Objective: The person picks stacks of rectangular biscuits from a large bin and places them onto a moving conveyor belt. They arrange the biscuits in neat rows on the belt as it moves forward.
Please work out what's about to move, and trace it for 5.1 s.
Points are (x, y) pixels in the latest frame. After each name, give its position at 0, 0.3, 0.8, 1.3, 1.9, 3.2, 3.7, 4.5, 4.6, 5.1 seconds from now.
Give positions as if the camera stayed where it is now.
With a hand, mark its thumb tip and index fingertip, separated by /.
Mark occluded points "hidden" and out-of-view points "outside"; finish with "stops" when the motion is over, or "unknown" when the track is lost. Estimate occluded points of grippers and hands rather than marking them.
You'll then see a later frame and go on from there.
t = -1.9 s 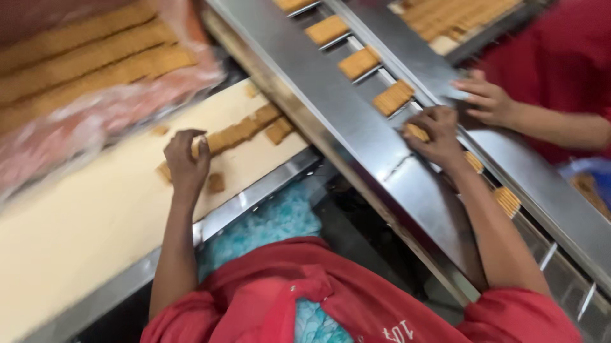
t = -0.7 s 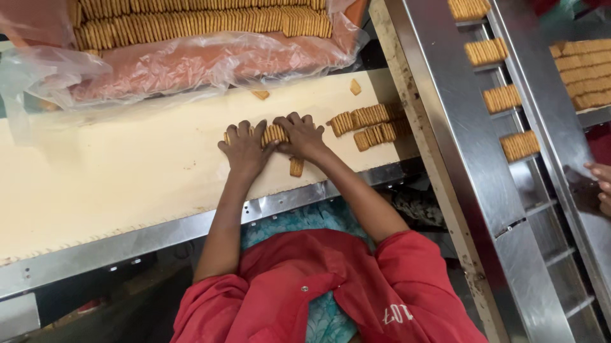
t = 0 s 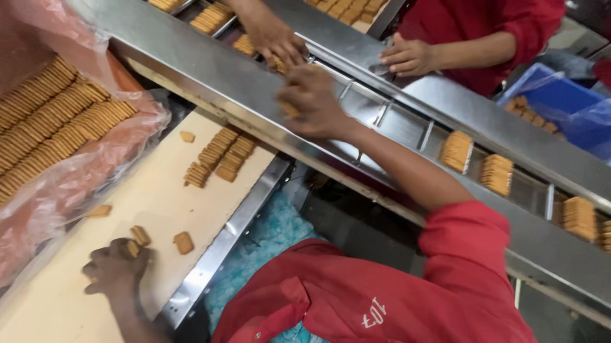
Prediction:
small stack of biscuits: (290, 105) (329, 89) (296, 65) (296, 65) hidden hidden hidden hidden hidden hidden
small stack of biscuits: (131, 248) (145, 212) (269, 110) (251, 50) (216, 36) hidden hidden hidden hidden hidden
small stack of biscuits: (241, 150) (241, 150) (241, 150) (241, 150) (241, 150) (189, 108) (269, 62) (245, 45) hidden hidden
small stack of biscuits: (229, 168) (229, 168) (229, 168) (229, 168) (229, 168) (207, 195) (103, 251) (109, 258) (133, 246) (204, 117)
left hand: (151, 256)/(127, 246) (155, 216)/(133, 207) (256, 103)/(219, 68) (156, 206)/(126, 197) (194, 214)/(194, 211) (221, 197)/(210, 187) (126, 252)/(130, 240) (148, 250)/(137, 235) (144, 242)/(132, 228) (215, 117)/(208, 101)
right hand: (288, 116)/(277, 96) (320, 96)/(318, 85) (263, 120)/(253, 91) (248, 59)/(244, 42) (162, 140)/(148, 130) (199, 124)/(181, 93) (258, 69)/(258, 58) (156, 235)/(151, 230) (144, 232)/(134, 212) (206, 133)/(188, 107)

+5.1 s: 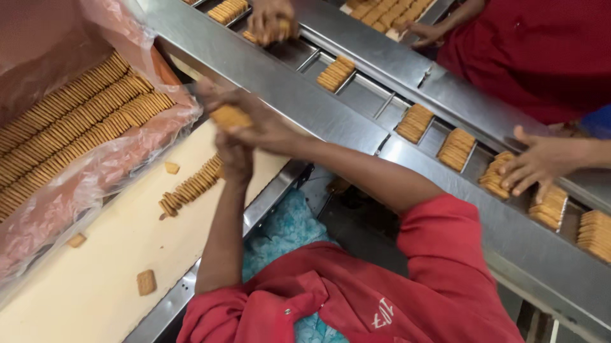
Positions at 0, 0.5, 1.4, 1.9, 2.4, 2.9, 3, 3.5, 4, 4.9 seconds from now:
small stack of biscuits: (231, 118) (300, 74) (260, 44) hidden hidden hidden hidden hidden hidden hidden
small stack of biscuits: (199, 183) (199, 183) (199, 183) (169, 219) (214, 135) (344, 156) (305, 204) (318, 231) (327, 222) (335, 228)
small stack of biscuits: (176, 199) (176, 199) (171, 210) (137, 243) (163, 211) (112, 232) (107, 233) (91, 239) (56, 323) (113, 242)
left hand: (241, 119)/(237, 103) (198, 185)/(188, 170) (164, 208)/(160, 205) (164, 227)/(150, 220) (183, 208)/(167, 200) (136, 224)/(116, 220) (130, 224)/(110, 229) (125, 224)/(105, 218) (90, 290)/(69, 288) (138, 231)/(113, 234)
right hand: (230, 134)/(216, 108) (295, 80)/(289, 71) (225, 185)/(201, 167) (173, 240)/(160, 214) (214, 166)/(189, 146) (325, 189)/(317, 181) (307, 238)/(293, 238) (335, 254)/(313, 244) (345, 245)/(319, 230) (349, 260)/(322, 246)

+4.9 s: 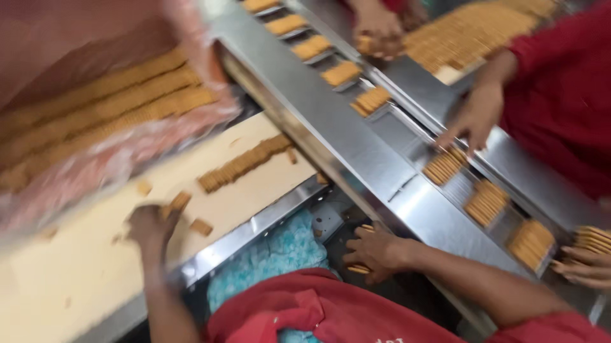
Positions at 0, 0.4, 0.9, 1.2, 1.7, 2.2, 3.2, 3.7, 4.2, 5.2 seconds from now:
small stack of biscuits: (363, 250) (371, 258) (375, 258) (376, 259) (377, 259) (375, 257) (383, 258) (439, 186) (443, 156) (348, 130)
small stack of biscuits: (158, 214) (148, 232) (142, 235) (141, 238) (137, 242) (138, 244) (129, 251) hidden hidden (272, 226)
left hand: (178, 210)/(157, 208) (167, 234)/(146, 226) (161, 235)/(141, 228) (161, 236)/(141, 230) (155, 240)/(134, 233) (156, 245)/(136, 232) (152, 240)/(133, 229) unknown
right hand: (371, 284)/(346, 264) (377, 292)/(353, 274) (379, 296)/(354, 276) (379, 295)/(357, 277) (379, 297)/(357, 279) (379, 296)/(353, 278) (382, 297)/(359, 276) (398, 214)/(395, 204) (425, 161)/(426, 154) (271, 237)/(261, 220)

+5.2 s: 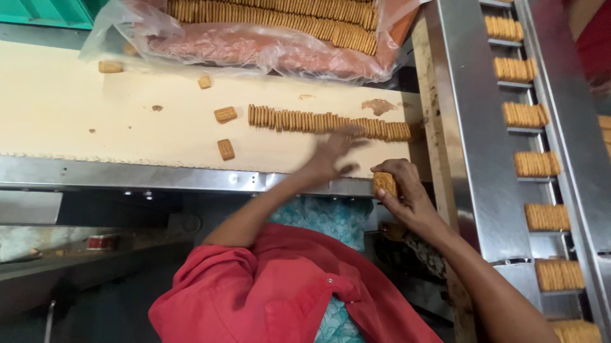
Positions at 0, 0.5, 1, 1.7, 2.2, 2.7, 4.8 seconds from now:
small stack of biscuits: (385, 184) (380, 183) (390, 181) (381, 185) (385, 198) (392, 200) (412, 194)
small stack of biscuits: (263, 116) (270, 109) (266, 117) (247, 117) (240, 116) (238, 117) hidden
left hand: (350, 165)/(358, 138) (283, 128)/(275, 105) (269, 126)/(259, 103) (253, 132)/(246, 112) (247, 130)/(238, 110) (244, 131)/(235, 110) unknown
right hand: (379, 192)/(377, 172) (372, 194)/(367, 172) (369, 206)/(363, 184) (364, 213)/(356, 190) (373, 228)/(366, 209) (379, 230)/(372, 212) (384, 225)/(378, 214)

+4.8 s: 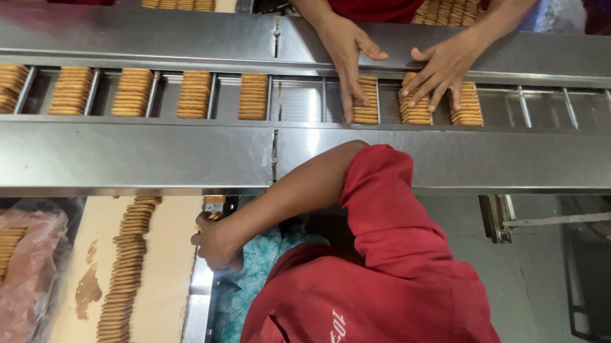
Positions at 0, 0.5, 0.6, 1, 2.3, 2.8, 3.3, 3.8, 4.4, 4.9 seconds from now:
small stack of biscuits: (207, 227) (211, 223) (206, 227) (173, 224) (161, 308) (193, 104) hidden hidden hidden hidden
right hand: (237, 264)/(227, 265) (243, 258)/(230, 260) (239, 263)/(226, 266) (212, 265)/(197, 268) (174, 321)/(132, 313) (194, 118)/(182, 99) (47, 290)/(33, 297) outside outside outside

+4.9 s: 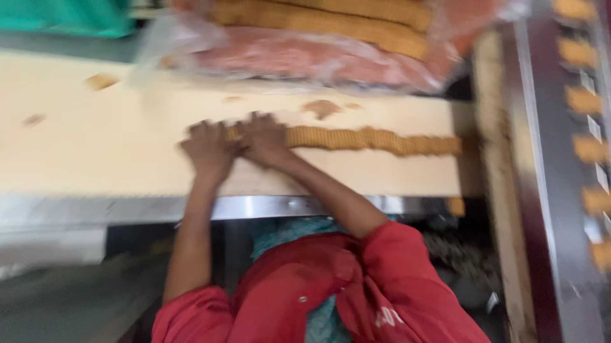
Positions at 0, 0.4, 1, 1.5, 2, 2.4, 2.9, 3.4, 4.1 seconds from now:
short row of biscuits: (234, 134) (240, 132) (312, 75) (397, 10) (393, 35) (393, 35) (393, 35) (393, 35) hidden
long row of biscuits: (339, 138) (339, 138) (339, 138) (339, 138) (339, 138) (313, 135) (302, 131) (304, 131) (345, 12)
left hand: (241, 146)/(219, 126) (247, 146)/(230, 129) (325, 87)/(319, 54) (388, 10)/outside (297, 117)/(289, 89) (255, 163)/(247, 141) (269, 141)/(249, 114) (289, 148)/(280, 122) (317, 31)/outside
right hand: (231, 156)/(237, 125) (253, 154)/(248, 126) (315, 93)/(321, 56) (401, 17)/outside (379, 128)/(381, 93) (366, 147)/(365, 124) (347, 144)/(349, 115) (319, 145)/(322, 117) (361, 38)/(370, 8)

